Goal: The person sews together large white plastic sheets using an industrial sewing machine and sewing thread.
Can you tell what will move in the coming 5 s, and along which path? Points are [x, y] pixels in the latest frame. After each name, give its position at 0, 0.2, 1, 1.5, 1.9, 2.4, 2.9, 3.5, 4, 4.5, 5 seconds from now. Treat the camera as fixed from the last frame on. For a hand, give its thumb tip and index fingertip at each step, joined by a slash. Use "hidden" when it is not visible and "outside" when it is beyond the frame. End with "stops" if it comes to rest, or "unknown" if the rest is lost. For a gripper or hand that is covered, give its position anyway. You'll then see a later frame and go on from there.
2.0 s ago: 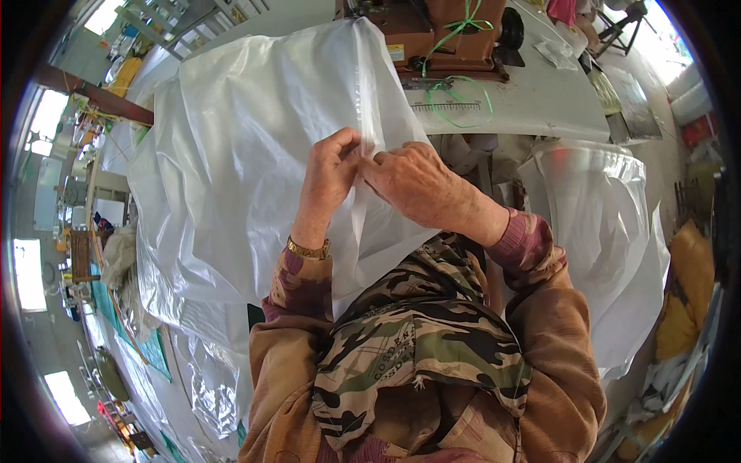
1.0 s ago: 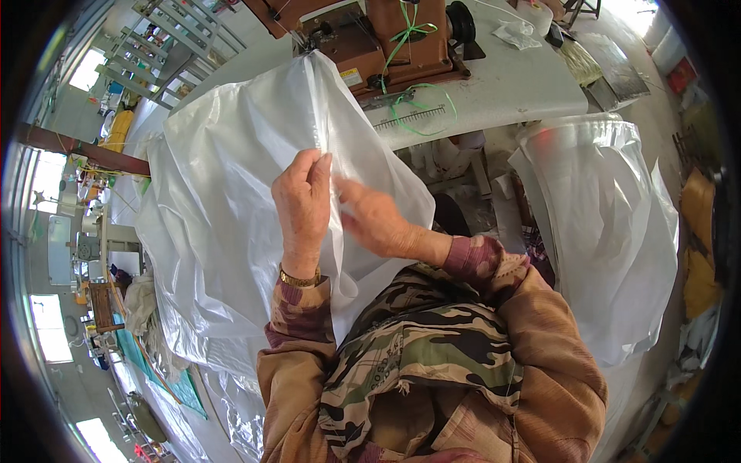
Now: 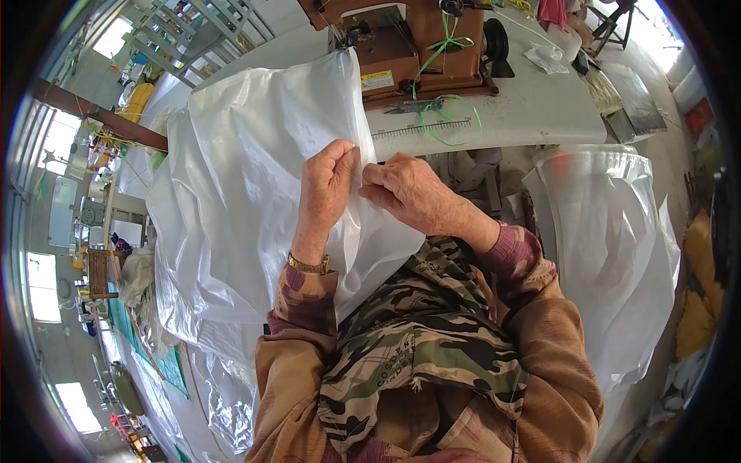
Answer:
large white plastic sheet: [272, 179] [276, 175] [248, 174] [242, 163] [263, 164] [235, 168] [239, 158] [237, 168] [243, 167] [237, 172] [239, 171]
left hand: [356, 147]/[352, 155] [354, 148]/[351, 153] [310, 134]/[299, 138] [308, 184]/[310, 181] [326, 178]/[322, 179] [299, 179]/[300, 169] [312, 182]/[310, 165] [325, 182]/[320, 167] [327, 183]/[323, 167] [322, 182]/[317, 164] [321, 176]/[317, 160]
right hand: [367, 193]/[379, 189] [359, 205]/[368, 198] [317, 210]/[320, 199] [302, 233]/[296, 214] [309, 223]/[307, 206] [295, 215]/[292, 207] [354, 120]/[351, 112] [353, 76]/[349, 72] [356, 96]/[351, 97] [360, 73]/[356, 70] [357, 60]/[345, 61]

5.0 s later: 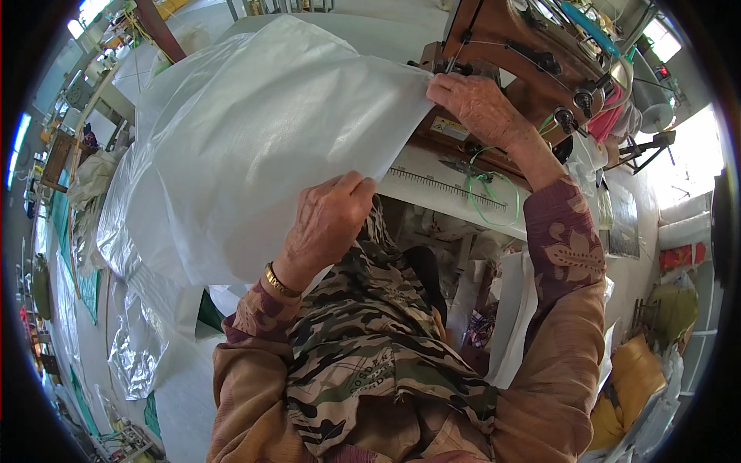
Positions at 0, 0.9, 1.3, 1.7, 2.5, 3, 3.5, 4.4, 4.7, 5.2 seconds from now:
large white plastic sheet: [272, 145] [286, 152] [286, 153] [287, 152] [280, 150] [278, 156] [293, 153] [291, 150] [288, 151] [278, 152]
left hand: [363, 198]/[367, 181] [381, 209]/[387, 176] [398, 199]/[395, 190] [391, 189]/[389, 187] [372, 193]/[388, 159] [408, 194]/[413, 176] [402, 202]/[410, 180] [396, 195]/[404, 178] [395, 194]/[403, 176] [404, 198]/[414, 180]
right hand: [449, 100]/[437, 94] [445, 100]/[438, 93] [445, 108]/[437, 99] [450, 112]/[436, 100] [445, 111]/[437, 104] [438, 109]/[434, 106] [441, 109]/[452, 95] [426, 127]/[437, 96] [467, 0]/outside [427, 119]/[446, 130]

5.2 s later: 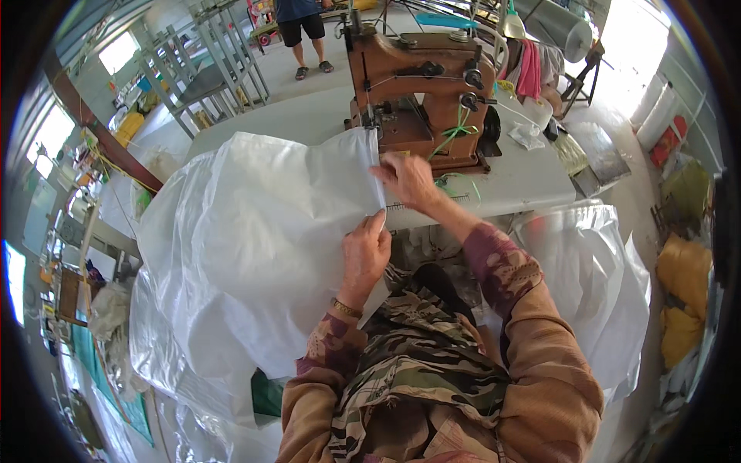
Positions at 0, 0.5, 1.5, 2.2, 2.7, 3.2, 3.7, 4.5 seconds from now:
large white plastic sheet: [272, 231] [287, 229] [300, 225] [315, 248] [315, 250] [301, 248] [280, 278] [316, 259]
left hand: [382, 229]/[383, 211] [383, 227]/[386, 211] [310, 256]/[293, 235] [258, 222]/[259, 212] [281, 268]/[273, 246] [294, 351]/[284, 345] [159, 345]/[155, 339] [239, 287]/[237, 287]
right hand: [371, 160]/[390, 162] [372, 178]/[382, 189] [372, 218]/[368, 218] [391, 325]/[380, 325] [415, 238]/[412, 223] [348, 221]/[340, 221] [284, 318]/[275, 306] [309, 286]/[314, 284]

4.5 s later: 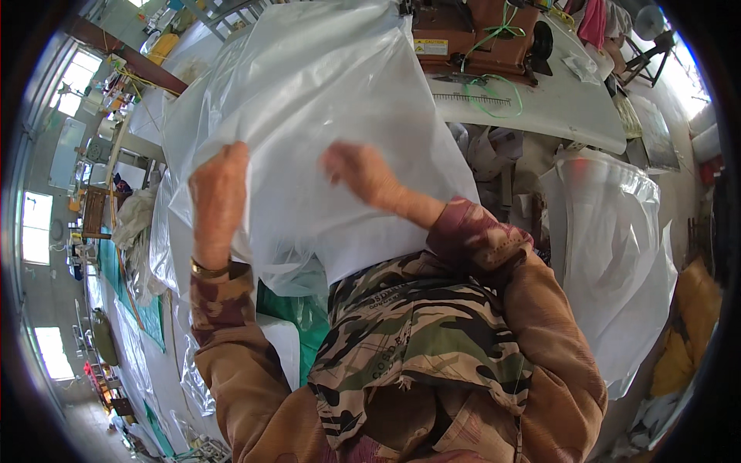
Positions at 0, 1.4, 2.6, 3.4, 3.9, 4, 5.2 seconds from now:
large white plastic sheet: [330, 133] [320, 156] [323, 162] [312, 174] [302, 160] [301, 160] [305, 149]
left hand: [243, 158]/[242, 157] [258, 176]/[248, 173] [360, 235]/[363, 228] [365, 221]/[358, 226] [365, 224]/[364, 221] [365, 225]/[364, 222] [348, 216]/[343, 223]
right hand: [321, 164]/[328, 166] [355, 202]/[363, 200] [365, 257]/[369, 244] [431, 221]/[442, 219] [366, 289]/[377, 284] [364, 302]/[373, 295] [363, 265]/[362, 251]

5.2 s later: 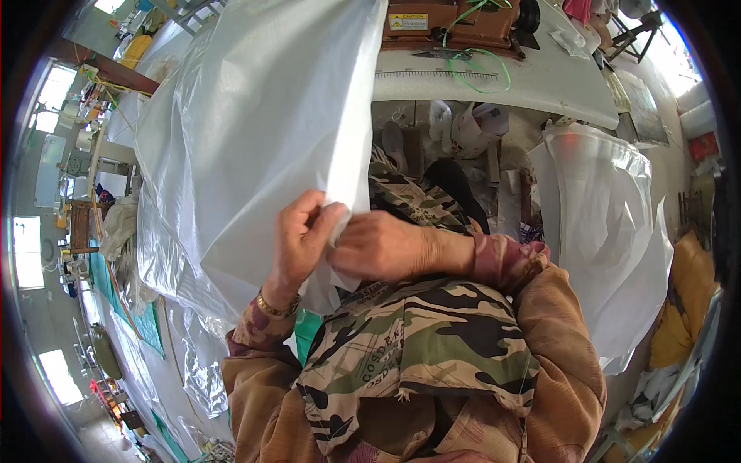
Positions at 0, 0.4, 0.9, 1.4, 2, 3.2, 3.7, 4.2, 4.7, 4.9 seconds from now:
large white plastic sheet: [278, 139] [252, 122] [259, 132] [272, 163] [263, 157] [280, 109] [274, 73] [273, 58] [267, 90] [270, 100]
left hand: [329, 207]/[325, 215] [289, 206]/[288, 207] [341, 195]/[340, 194] [349, 199]/[344, 181] [336, 190]/[334, 182] [387, 189]/[389, 181] [388, 111]/[385, 111] [385, 41]/[383, 36] [282, 103]/[284, 87] [276, 91]/[285, 82]
right hand: [350, 258]/[347, 244] [273, 181]/[270, 162] [373, 166]/[368, 159] [360, 153]/[352, 148] [366, 107]/[361, 102] [383, 52]/[380, 37] [381, 51]/[383, 39] [390, 40]/[382, 24] [365, 164]/[360, 151] [344, 191]/[344, 177]

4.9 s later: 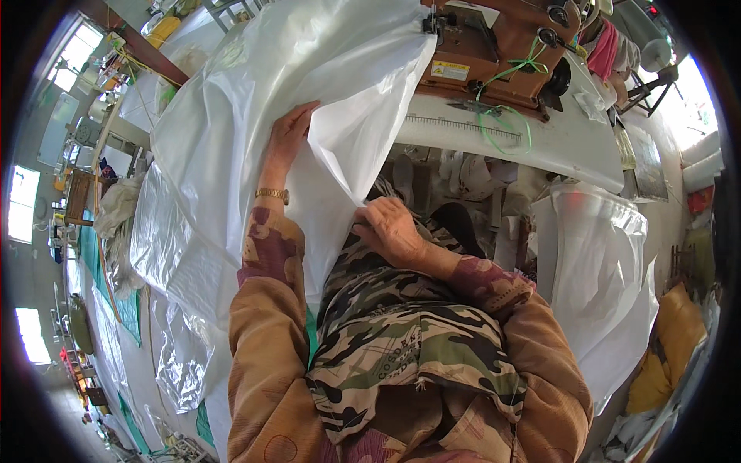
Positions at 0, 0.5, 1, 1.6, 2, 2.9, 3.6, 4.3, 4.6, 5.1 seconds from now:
large white plastic sheet: [301, 122] [294, 120] [293, 128] [300, 123] [307, 143] [325, 143] [321, 160] [316, 187] stops
left hand: [308, 112]/[316, 104] [309, 112]/[317, 103] [310, 112]/[318, 104] [307, 114]/[316, 105] [307, 113]/[314, 105] [388, 182]/[379, 168] [315, 220]/[311, 218] [357, 260]/[353, 257] [363, 259]/[360, 252] [364, 256]/[361, 256]
right hand: [361, 226]/[364, 213] [393, 109]/[390, 96] [378, 138]/[377, 133] [339, 190]/[348, 177] [379, 290]/[375, 281] [361, 221]/[362, 210] [381, 178]/[383, 171] [359, 284]/[366, 279] [364, 291]/[375, 288] [404, 264]/[412, 248]

